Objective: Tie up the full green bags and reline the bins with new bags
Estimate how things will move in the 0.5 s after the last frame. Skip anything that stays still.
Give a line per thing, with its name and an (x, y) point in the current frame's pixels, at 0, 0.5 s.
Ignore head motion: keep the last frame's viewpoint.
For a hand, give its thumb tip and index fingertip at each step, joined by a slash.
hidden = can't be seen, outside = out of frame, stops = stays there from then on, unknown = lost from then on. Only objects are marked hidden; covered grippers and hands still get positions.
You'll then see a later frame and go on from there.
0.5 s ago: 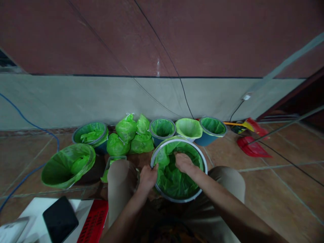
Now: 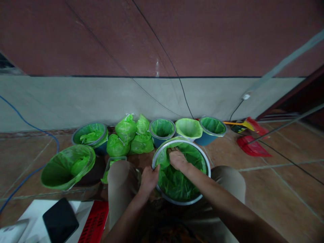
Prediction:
right hand: (171, 157)/(169, 155) (161, 163)/(158, 163)

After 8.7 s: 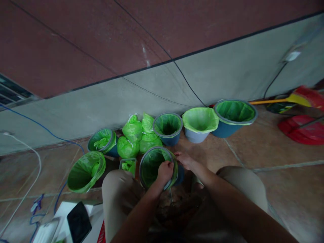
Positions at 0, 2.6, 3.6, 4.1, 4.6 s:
left hand: (172, 163)/(173, 167) (171, 171)/(173, 172) (166, 164)/(167, 164) (166, 158)/(168, 158) (165, 161)/(168, 163)
right hand: (174, 160)/(172, 156) (172, 162)/(169, 159) (170, 154)/(171, 156) (167, 156)/(169, 156) (169, 160)/(170, 161)

